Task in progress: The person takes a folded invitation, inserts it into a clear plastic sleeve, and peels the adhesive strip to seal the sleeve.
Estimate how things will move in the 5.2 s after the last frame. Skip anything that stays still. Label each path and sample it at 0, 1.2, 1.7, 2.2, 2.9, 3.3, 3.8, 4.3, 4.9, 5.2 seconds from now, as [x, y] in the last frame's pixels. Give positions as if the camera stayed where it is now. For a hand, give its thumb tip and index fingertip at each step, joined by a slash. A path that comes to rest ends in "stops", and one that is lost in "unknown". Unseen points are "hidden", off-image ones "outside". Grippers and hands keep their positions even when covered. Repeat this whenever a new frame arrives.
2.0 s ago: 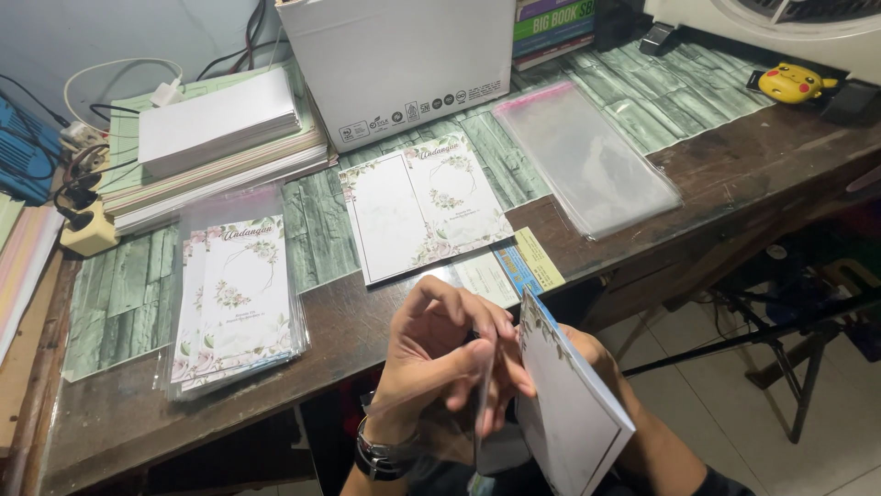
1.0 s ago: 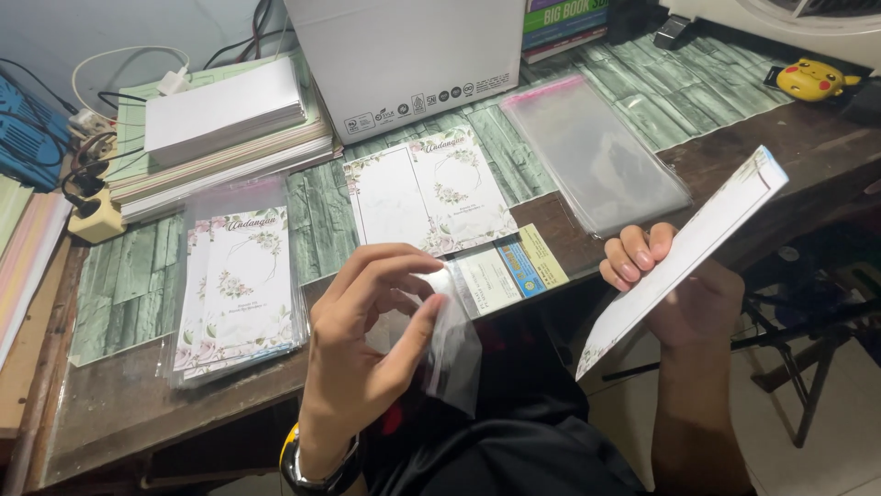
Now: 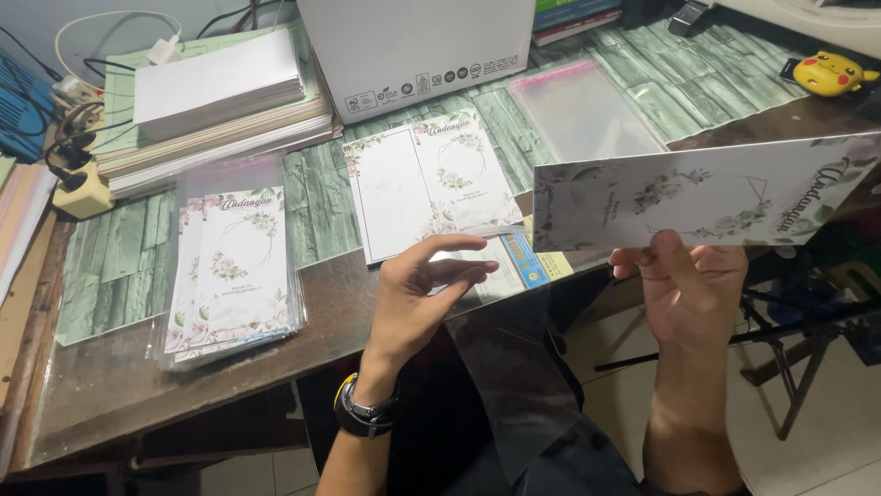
folded floral invitation: [695, 196] [599, 237] [600, 234] [541, 279] [494, 333] [495, 331] [533, 292] [523, 301] [504, 314] [501, 319]
clear plastic sleeve: [512, 358] [485, 352] [482, 357] [480, 343] [489, 340] [491, 338] [533, 292] [527, 300] [510, 307] [507, 312]
left hand: [477, 278]/[483, 247] [487, 309]/[495, 265] [498, 321]/[510, 277] [493, 321]/[497, 244] [488, 317]/[491, 240] [488, 310]/[472, 218] [500, 327]/[491, 231] [496, 331]/[500, 269] [495, 324]/[495, 265] [493, 319]/[492, 261]
right hand: [662, 239]/[676, 294] [590, 276]/[610, 287] [588, 279]/[614, 287] [577, 303]/[604, 274] [539, 302]/[537, 300] [539, 298]/[539, 286] [603, 256]/[614, 255] [600, 256]/[604, 248] [572, 265]/[574, 257] [564, 266]/[566, 258]

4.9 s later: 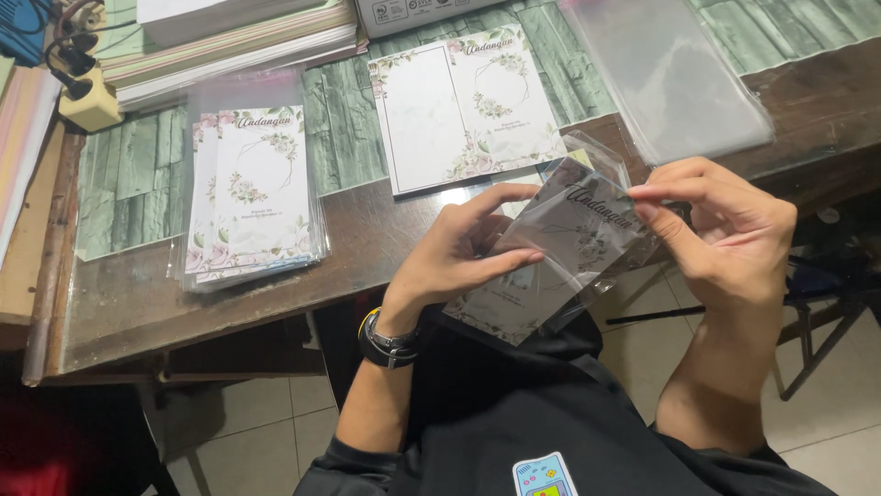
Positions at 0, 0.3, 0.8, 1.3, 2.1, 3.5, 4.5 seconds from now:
folded floral invitation: [548, 252] [544, 257] [544, 259] [539, 262] [547, 239] [636, 180] [597, 208]
clear plastic sleeve: [556, 245] [552, 251] [552, 252] [548, 253] [554, 222] [649, 162] [605, 189]
left hand: [538, 262]/[545, 196] [537, 257]/[542, 192] [540, 258]/[545, 193] [543, 247]/[553, 180] [530, 234]/[532, 176] [538, 237]/[536, 241] [531, 223]/[536, 205]
right hand: [631, 202]/[636, 192] [621, 204]/[626, 193] [619, 208]/[624, 197] [639, 201]/[635, 173] [624, 220]/[682, 115] [658, 194]/[691, 201] [613, 216]/[633, 212]

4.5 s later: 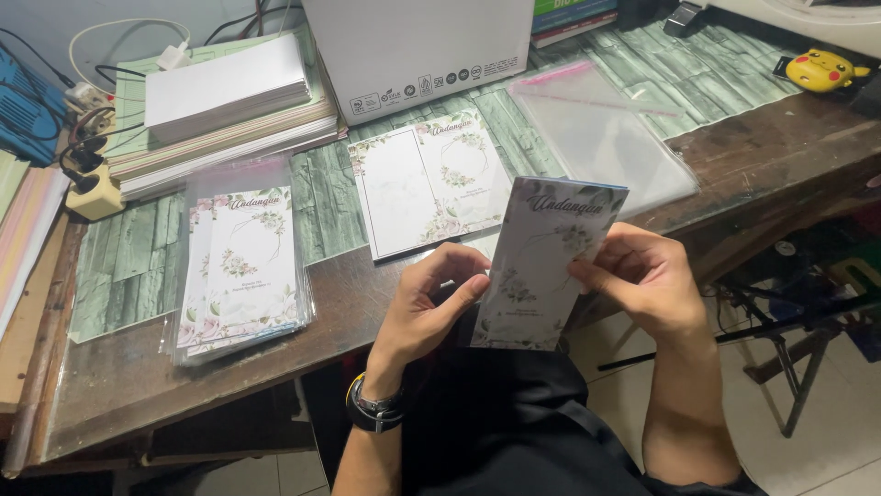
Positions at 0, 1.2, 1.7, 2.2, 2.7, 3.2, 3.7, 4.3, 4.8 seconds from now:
folded floral invitation: [545, 265] [522, 289] [521, 287] [521, 283] [545, 240] [540, 237] stops
clear plastic sleeve: [549, 248] [522, 274] [523, 272] [522, 268] [552, 225] [548, 222] stops
right hand: [563, 270]/[578, 265] [566, 275]/[566, 263] [566, 272]/[568, 260] [568, 267]/[571, 252] [599, 235]/[608, 226] [618, 200]/[618, 198] [612, 208]/[606, 208] [647, 207]/[663, 212] [679, 197]/[693, 260]

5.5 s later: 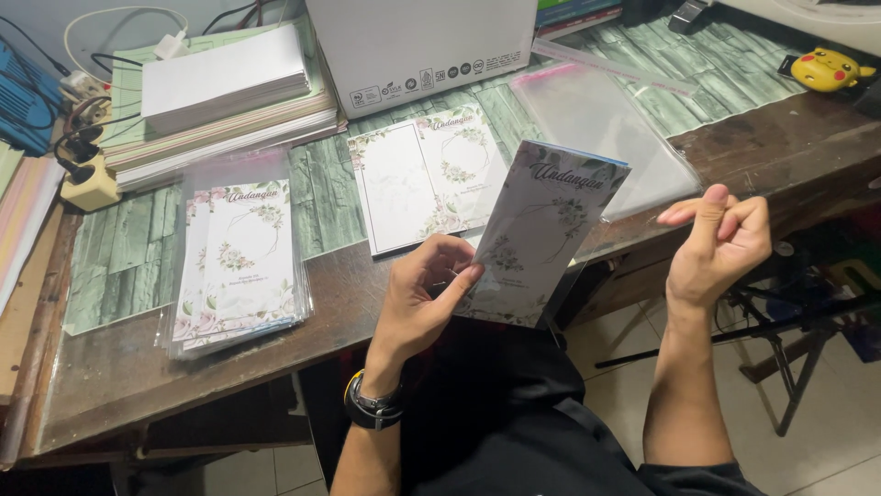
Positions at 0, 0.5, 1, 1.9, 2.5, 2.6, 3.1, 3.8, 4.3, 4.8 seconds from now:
folded floral invitation: [542, 234] [539, 233] [539, 232] [224, 222] [228, 257] stops
clear plastic sleeve: [551, 219] [547, 218] [547, 217] [222, 205] [229, 244] stops
folded floral invitation: [432, 176] [432, 176] [432, 176] [432, 176] [432, 176] [432, 176] [432, 176] [438, 170] [430, 170] [507, 228]
left hand: [480, 270]/[477, 264] [479, 269]/[476, 263] [478, 269]/[475, 263] [189, 266]/[144, 238] [181, 281]/[172, 274] [186, 283]/[179, 276] [344, 245]/[339, 219] [419, 233]/[430, 231] [400, 208]/[411, 203] [432, 313]/[438, 299]
right hand: [723, 188]/[719, 231] [713, 228]/[729, 220] [702, 196]/[728, 194] [661, 232]/[641, 212] [657, 230]/[632, 218] [657, 229]/[631, 219] [658, 231]/[632, 221] [661, 228]/[633, 224] [659, 229]/[632, 225] [673, 233]/[643, 197]

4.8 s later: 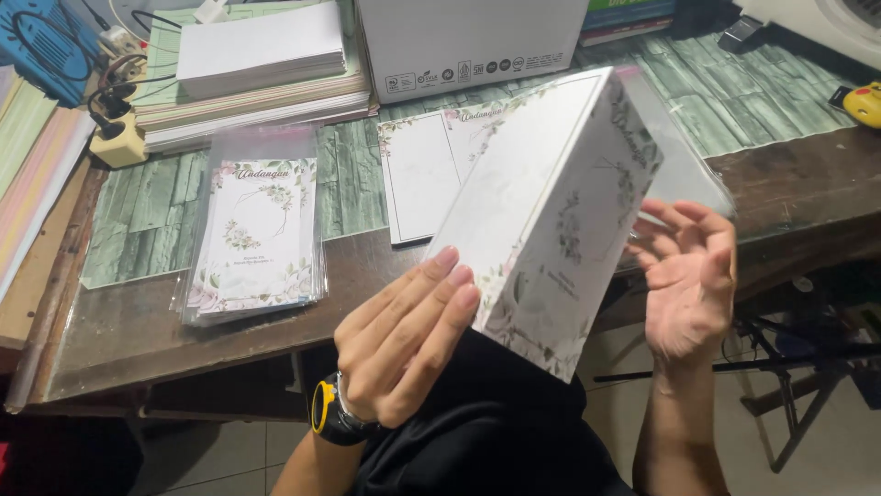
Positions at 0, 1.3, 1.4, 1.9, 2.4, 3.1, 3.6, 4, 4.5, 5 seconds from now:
folded floral invitation: [551, 227] [822, 317] [799, 310] [766, 299] [751, 301] [758, 302] [790, 347] [745, 356] [786, 416] [630, 348]
clear plastic sleeve: [674, 158] [639, 147] [641, 153] [647, 169] [649, 171] [652, 173] [648, 209] [631, 340] [614, 374] [538, 341]
left hand: [462, 305]/[471, 291] [656, 271]/[631, 220] [639, 264]/[633, 231] [627, 254]/[633, 265] [611, 239]/[627, 244] [602, 211]/[619, 199] [594, 292]/[596, 293] [560, 401]/[567, 389] [543, 290]/[549, 229] [486, 254]/[485, 215]
right hand: [714, 253]/[681, 212] [837, 258]/[800, 242] [827, 263]/[783, 243] [779, 238]/[754, 241] [743, 242]/[734, 236] [744, 242]/[730, 234] [751, 241]/[670, 281] [641, 266]/[622, 300] [640, 318]/[633, 353] [626, 258]/[619, 301]

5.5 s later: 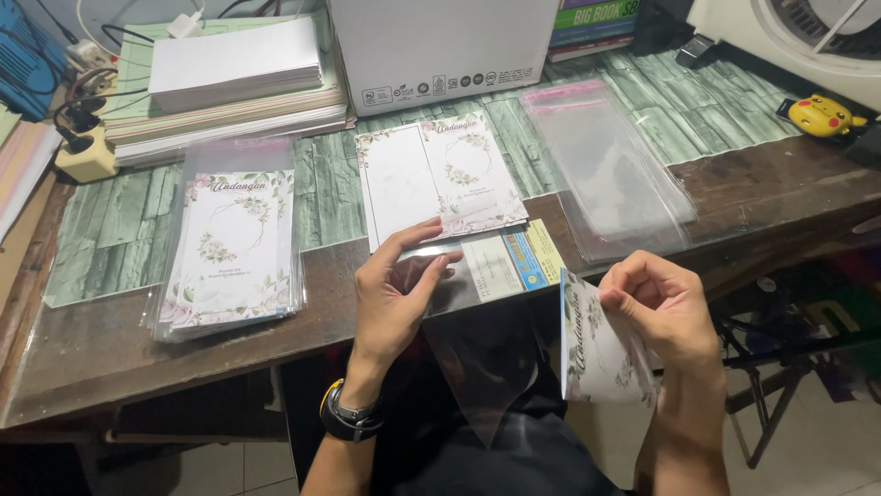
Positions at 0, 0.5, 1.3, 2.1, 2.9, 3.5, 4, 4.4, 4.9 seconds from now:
folded floral invitation: [602, 344] [618, 390] [651, 442] [627, 432] [643, 299] [691, 233] [680, 237] [693, 232] [678, 239]
clear plastic sleeve: [482, 331] [485, 324] [467, 406] [504, 404] [489, 317] [501, 320] [504, 326] [506, 331] [508, 334]
left hand: [447, 260]/[443, 229] [467, 311]/[476, 290] [518, 362]/[532, 321] [483, 354]/[485, 345] [477, 269]/[480, 229] [503, 287]/[515, 248] [506, 294]/[519, 252] [505, 307]/[524, 259] [507, 313]/[518, 249]
right hand: [593, 285]/[604, 292] [531, 304]/[518, 264] [508, 380]/[481, 344] [548, 338]/[533, 326] [659, 308]/[663, 251] [696, 266]/[727, 300] [673, 269]/[706, 280] [688, 264]/[720, 268] [669, 275]/[707, 297]

